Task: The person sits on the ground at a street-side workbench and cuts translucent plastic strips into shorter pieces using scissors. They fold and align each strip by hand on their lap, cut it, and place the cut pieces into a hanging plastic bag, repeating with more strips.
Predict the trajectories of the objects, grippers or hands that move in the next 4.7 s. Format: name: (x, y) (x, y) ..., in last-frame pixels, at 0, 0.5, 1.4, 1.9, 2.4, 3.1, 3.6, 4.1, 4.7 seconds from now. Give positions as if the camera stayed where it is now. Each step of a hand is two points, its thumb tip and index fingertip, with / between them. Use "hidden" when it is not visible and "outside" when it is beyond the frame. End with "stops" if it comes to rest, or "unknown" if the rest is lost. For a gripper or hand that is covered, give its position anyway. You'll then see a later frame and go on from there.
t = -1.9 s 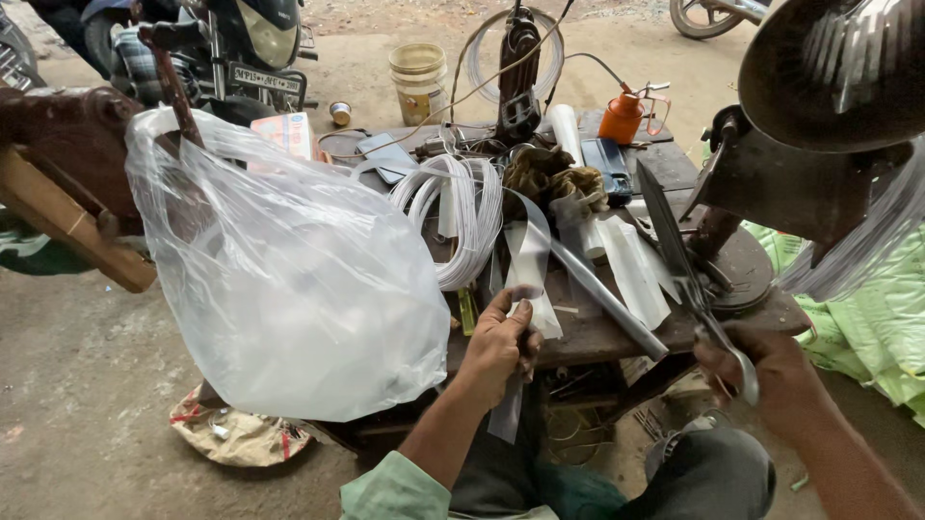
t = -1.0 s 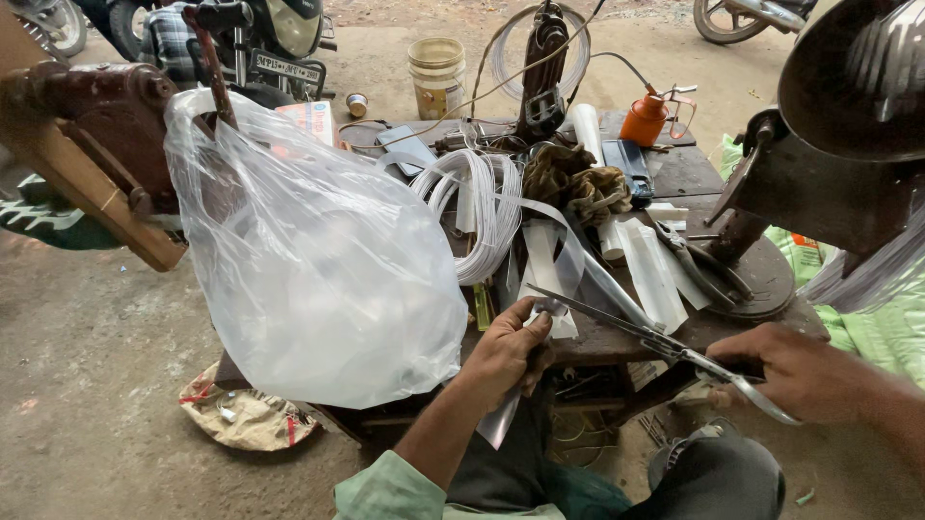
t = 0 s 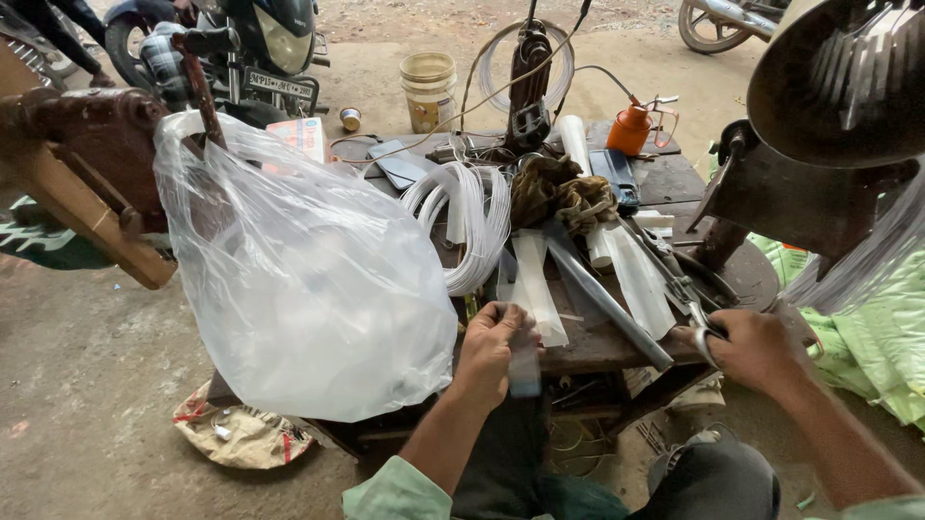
short translucent plastic strip: (525, 361) (570, 307) (522, 330) (541, 311) (536, 329) (533, 329) (557, 340) (615, 410) (545, 426)
long translucent plastic strip: (506, 267) (506, 263) (505, 255) (523, 266) (495, 248) (495, 247) (516, 264) (537, 269) (522, 267)
left hand: (514, 304)/(521, 313) (556, 259)/(559, 254) (497, 269)/(498, 271) (523, 263)/(525, 267) (513, 264)/(497, 257) (510, 269)/(511, 265) (531, 281)/(541, 283) (590, 336)/(596, 340) (543, 346)/(556, 361)
right hand: (679, 331)/(704, 343) (635, 309)/(640, 292) (511, 264)/(525, 231) (549, 305)/(536, 314) (555, 340)/(549, 346) (549, 343)/(548, 360) (574, 375)/(575, 392) (662, 410)/(665, 412) (678, 323)/(698, 316)

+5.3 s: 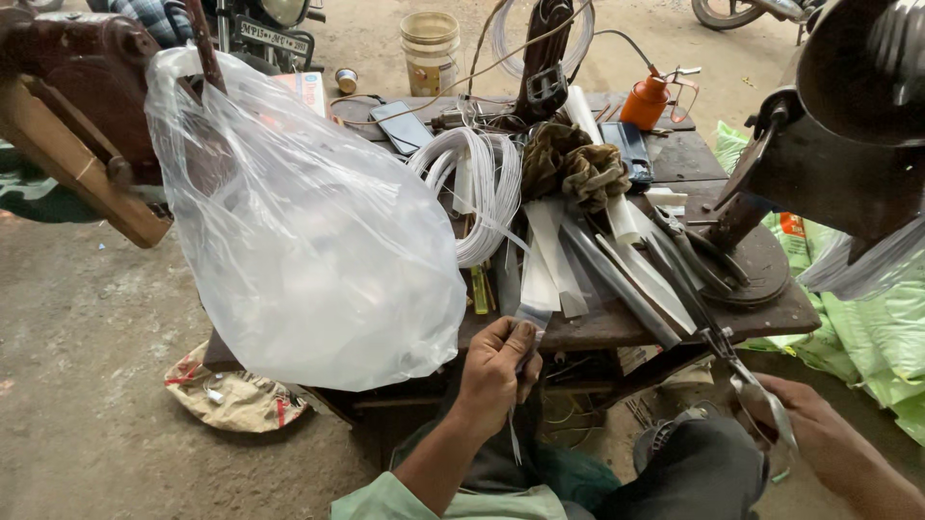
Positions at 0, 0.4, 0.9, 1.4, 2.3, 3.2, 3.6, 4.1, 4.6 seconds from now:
large metal scissors: (718, 341) (652, 391) (637, 377) (668, 341) (682, 285) stops
short translucent plastic strip: (516, 397) (521, 400) (513, 399) (518, 399) (565, 359) (536, 324) (582, 346) (571, 349) (565, 341)
long translucent plastic strip: (509, 238) (512, 236) (503, 228) (518, 237) (518, 237) (516, 239) (539, 242) (535, 236) (532, 245)
left hand: (527, 323)/(537, 342) (538, 323)/(547, 341) (532, 321)/(538, 344) (524, 319)/(533, 337) (554, 296)/(568, 298) (514, 276)/(520, 274) (559, 279)/(568, 277) (545, 276)/(540, 267) (540, 278)/(521, 253)
right hand: (739, 388)/(732, 394) (692, 442)/(693, 432) (679, 427)/(679, 432) (686, 391)/(686, 398) (589, 353)/(578, 346) (517, 246)/(519, 236) (601, 343)/(595, 351) (605, 376)/(585, 366) (590, 369)/(576, 369)

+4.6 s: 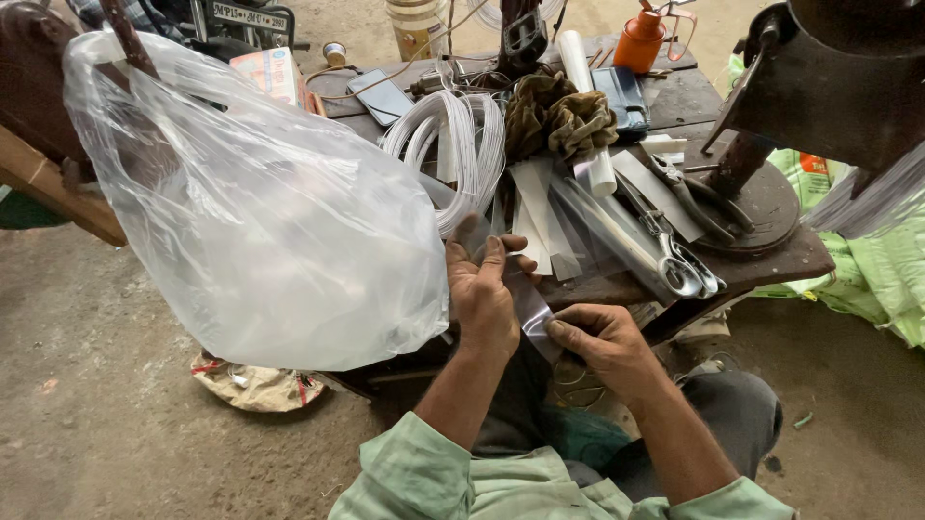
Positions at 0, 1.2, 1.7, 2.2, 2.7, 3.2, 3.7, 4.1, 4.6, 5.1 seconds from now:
large metal scissors: (663, 234) (663, 234) (663, 234) (665, 240) (678, 232) (663, 356) (636, 347) (637, 348) (677, 306) (673, 214)
short translucent plastic strip: (526, 300) (554, 344) (556, 348) (562, 380) (544, 388) (497, 393) (471, 395) (475, 394) (493, 384) (514, 305)
long translucent plastic strip: (445, 202) (480, 237) (487, 243) (476, 218) (464, 211) (419, 194) (406, 187) (416, 185) (410, 165) (410, 165)
left hand: (494, 238)/(475, 214) (522, 276)/(530, 278) (530, 288)/(537, 287) (542, 300)/(550, 303) (530, 309)/(540, 314) (524, 315)/(534, 326) (515, 312)/(521, 325) (520, 310)/(526, 323) (513, 309)/(521, 313) (511, 278)/(503, 267)
right hand: (555, 327)/(543, 328) (581, 373)/(571, 382) (581, 380)/(573, 391) (675, 274)/(690, 258) (675, 267)/(701, 264) (689, 409)/(718, 404) (679, 402)/(680, 385) (674, 402)/(683, 388) (701, 356)/(714, 359) (677, 257)/(691, 239)

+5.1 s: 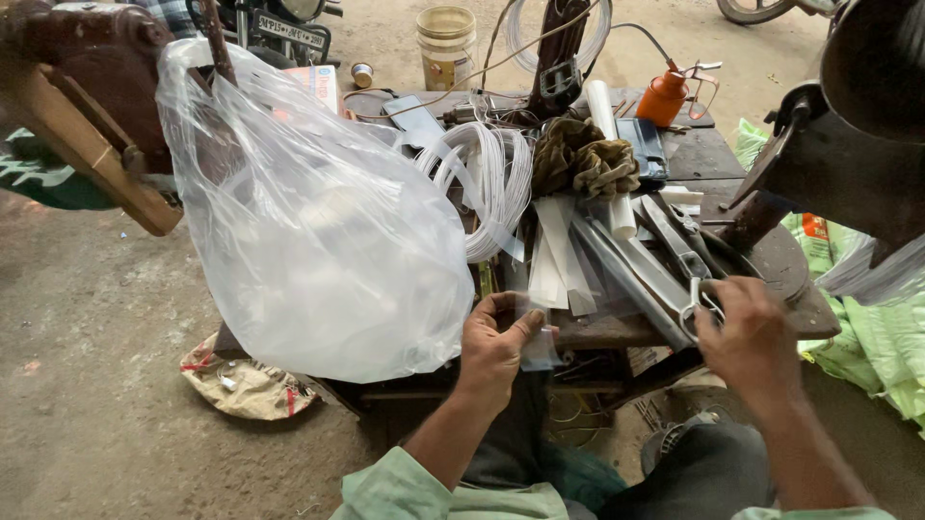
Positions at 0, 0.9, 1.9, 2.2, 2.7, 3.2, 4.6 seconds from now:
large metal scissors: (691, 267) (691, 279) (691, 279) (691, 279) (691, 279) (691, 279) (698, 286)
short translucent plastic strip: (536, 338) (531, 345) (537, 337) (535, 335) (540, 335) (544, 334) (533, 404)
long translucent plastic strip: (480, 209) (502, 219) (492, 228) (488, 225) (490, 227) (503, 232) (500, 247)
left hand: (536, 311)/(528, 301) (517, 288)/(518, 287) (507, 261)/(504, 260) (502, 261)/(501, 260) (509, 260)/(494, 249) (519, 265)/(518, 258) (525, 319)/(536, 324)
right hand: (692, 308)/(706, 292) (509, 259)/(523, 225) (571, 356)/(550, 362) (555, 370)/(544, 364) (559, 363)/(551, 375) (561, 365)/(553, 378) (706, 330)/(730, 328)

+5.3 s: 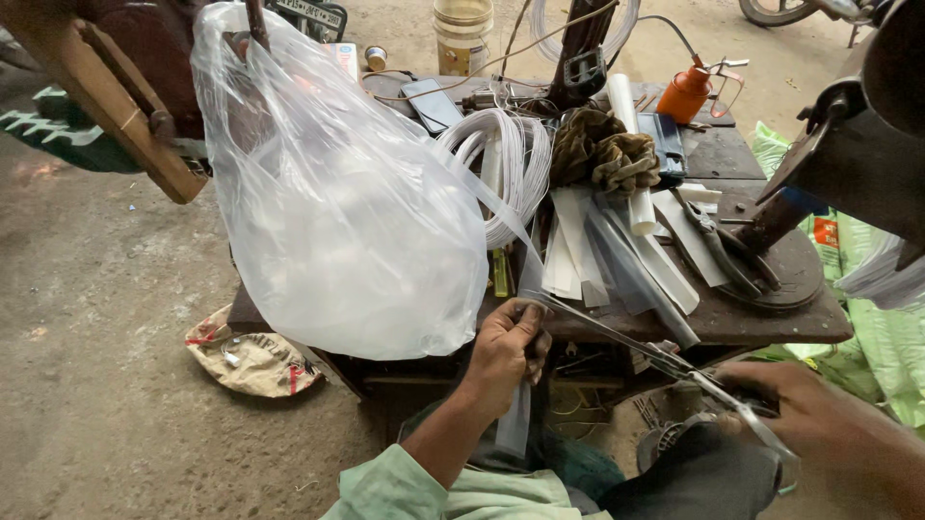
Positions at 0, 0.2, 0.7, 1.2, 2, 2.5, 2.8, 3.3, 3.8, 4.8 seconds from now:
large metal scissors: (669, 363) (654, 341) (646, 334) (648, 331) (703, 251) (684, 265) stops
short translucent plastic strip: (517, 390) (511, 385) (496, 379) (497, 379) (564, 312) (563, 297) (553, 332) (496, 319) (479, 292) (543, 386)
long translucent plastic strip: (506, 217) (501, 210) (491, 198) (502, 215) (369, 64) (369, 64) (369, 64) (362, 38) (590, 192) (489, 231)
left hand: (535, 307)/(543, 317) (534, 305)/(541, 320) (527, 298)/(534, 312) (531, 299)/(535, 311) (563, 248)/(576, 252) (561, 236)/(570, 230) (545, 258)/(557, 266) (505, 259)/(513, 265) (471, 224)/(485, 235) (532, 317)/(527, 304)
right hand: (720, 422)/(731, 414) (699, 390)/(706, 382) (702, 374)/(694, 345) (701, 379)/(710, 379) (706, 292)/(727, 273) (624, 273)/(616, 276) (567, 170)/(578, 151) (363, 47)/outside (723, 276)/(757, 241) (567, 423)/(562, 406)

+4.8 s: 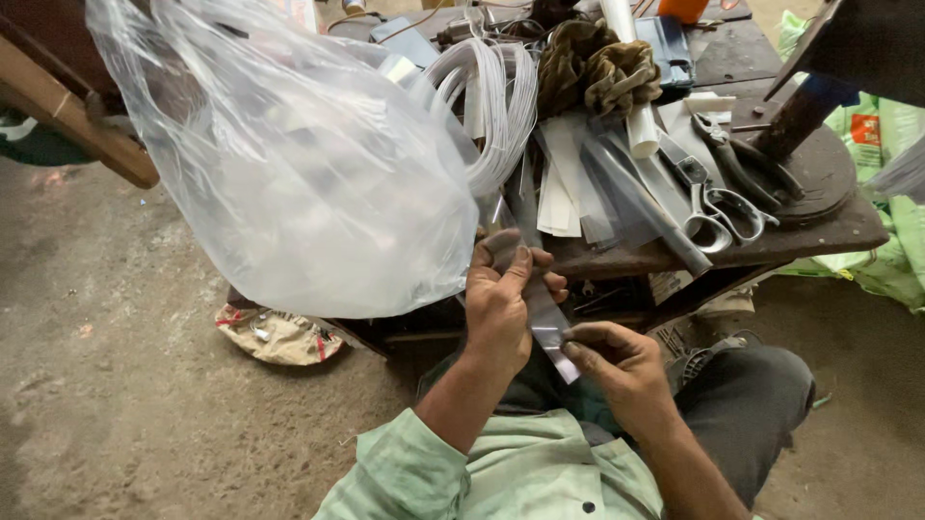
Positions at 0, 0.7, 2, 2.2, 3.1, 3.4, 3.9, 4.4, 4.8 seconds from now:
large metal scissors: (697, 181) (697, 181) (697, 181) (697, 181) (696, 179) (716, 188) (692, 322) (648, 325) (637, 305)
short translucent plastic strip: (542, 315) (538, 317) (562, 316) (558, 325) (530, 345) (520, 349) (484, 363) (458, 370) (450, 356)
long translucent plastic strip: (470, 166) (485, 208) (511, 212) (502, 211) (461, 153) (460, 152) (469, 187) (492, 229) (485, 201)
left hand: (522, 248)/(517, 236) (523, 264)/(473, 218) (533, 286)/(479, 238) (549, 283)/(552, 265) (519, 266)/(529, 268) (514, 266)/(525, 267) (491, 281)/(503, 285) (493, 291)/(502, 296) (484, 299)/(505, 289)
right hand: (570, 348)/(565, 333) (565, 344)/(556, 339) (585, 354)/(577, 340) (580, 359)/(571, 346) (721, 223)/(737, 194) (728, 239)/(755, 225) (700, 384)/(707, 371) (688, 383)/(671, 338) (684, 365)/(671, 314)

